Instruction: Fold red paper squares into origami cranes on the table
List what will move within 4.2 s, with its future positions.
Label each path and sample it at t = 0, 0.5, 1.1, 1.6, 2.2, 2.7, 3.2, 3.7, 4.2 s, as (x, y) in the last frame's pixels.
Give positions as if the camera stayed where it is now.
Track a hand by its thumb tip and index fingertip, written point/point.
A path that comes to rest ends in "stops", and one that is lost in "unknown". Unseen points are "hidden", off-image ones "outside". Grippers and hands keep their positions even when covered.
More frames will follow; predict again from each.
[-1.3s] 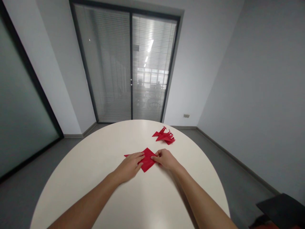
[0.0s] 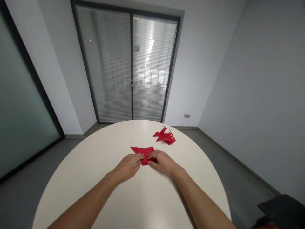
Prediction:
left hand: (140, 163)/(146, 158) (141, 160)/(142, 162) (139, 159)/(142, 157) (139, 161)/(144, 161) (141, 163)/(143, 157) (140, 167)/(145, 158) (140, 170)/(147, 161) stops
right hand: (150, 162)/(146, 161) (151, 160)/(149, 163) (152, 159)/(148, 156) (151, 159)/(147, 154) (156, 164)/(146, 160) (154, 162)/(147, 161) (154, 163)/(147, 165) (151, 160)/(148, 160) (150, 159)/(146, 155)

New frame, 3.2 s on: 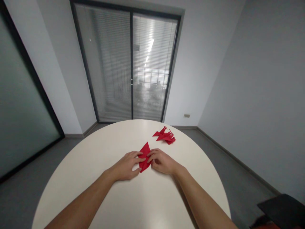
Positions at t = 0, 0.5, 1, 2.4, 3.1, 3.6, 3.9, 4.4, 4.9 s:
left hand: (140, 170)/(147, 161) (141, 169)/(149, 161) (141, 170)/(150, 160) (141, 164)/(148, 157) (142, 166)/(150, 159) (142, 166)/(149, 160) (142, 166)/(149, 160) (144, 165)/(149, 164) (146, 165)/(147, 164)
right hand: (154, 163)/(147, 164) (151, 159)/(148, 159) (151, 158)/(146, 155) (147, 161)/(146, 153) (151, 157)/(147, 155) (151, 157)/(147, 155) (151, 156)/(147, 155) (149, 158)/(148, 154) (150, 157)/(151, 156)

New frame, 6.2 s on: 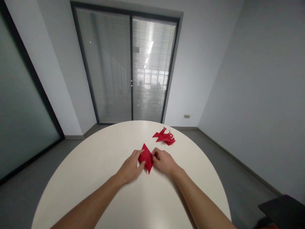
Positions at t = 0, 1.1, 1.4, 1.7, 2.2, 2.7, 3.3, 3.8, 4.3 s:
left hand: (144, 161)/(146, 151) (140, 154)/(139, 155) (139, 154)/(138, 155) (139, 154)/(138, 156) (138, 156)/(137, 154) (138, 156)/(137, 152) (137, 156)/(135, 144) (136, 151)/(137, 147) (135, 152)/(136, 150)
right hand: (155, 157)/(153, 156) (150, 154)/(151, 156) (149, 155)/(150, 156) (149, 156)/(151, 156) (152, 158)/(150, 156) (151, 155)/(152, 156) (150, 157)/(150, 155) (147, 155)/(149, 153) (142, 166)/(147, 155)

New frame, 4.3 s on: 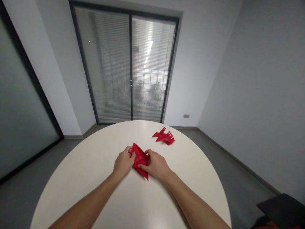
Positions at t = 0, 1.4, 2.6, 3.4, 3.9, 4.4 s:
left hand: (133, 152)/(134, 150) (134, 150)/(137, 148) (136, 160)/(143, 155) (137, 159)/(139, 148) (142, 165)/(143, 154) (141, 164)/(140, 153)
right hand: (140, 167)/(145, 155) (148, 161)/(147, 147) (142, 166)/(140, 154) (138, 169)/(141, 153) (142, 169)/(151, 154) (141, 167)/(143, 155)

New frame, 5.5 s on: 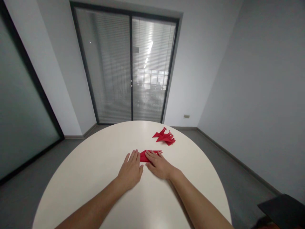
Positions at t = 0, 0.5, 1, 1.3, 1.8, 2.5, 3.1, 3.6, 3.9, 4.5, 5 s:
left hand: (142, 165)/(141, 154) (145, 168)/(146, 157) (145, 169)/(148, 157) (145, 168)/(146, 156) (144, 168)/(149, 157) (144, 165)/(145, 156) (144, 165)/(145, 156) (141, 162)/(144, 156) (141, 161)/(144, 159) stops
right hand: (147, 164)/(145, 153) (146, 164)/(154, 150) (145, 165)/(147, 151) (144, 165)/(148, 151) (146, 164)/(148, 150) (146, 163)/(152, 150) (145, 164)/(148, 151) (146, 164)/(148, 151) (147, 163)/(148, 151) (148, 161)/(147, 152) (151, 157)/(148, 155)

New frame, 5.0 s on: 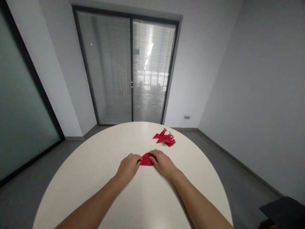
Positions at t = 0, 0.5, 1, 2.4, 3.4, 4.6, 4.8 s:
folded red origami paper: (147, 159) (148, 158) (148, 154) (148, 163) (143, 158) (139, 156) (139, 156)
left hand: (139, 161)/(143, 161) (140, 165)/(147, 160) (142, 165)/(148, 157) (144, 167)/(150, 165) (143, 163)/(144, 156) (139, 162)/(139, 154) (139, 162)/(138, 153)
right hand: (151, 157)/(148, 155) (153, 157)/(149, 154) (146, 163)/(147, 152) (151, 163)/(149, 150) (148, 162)/(143, 158) (148, 162)/(151, 152) (147, 162)/(153, 151)

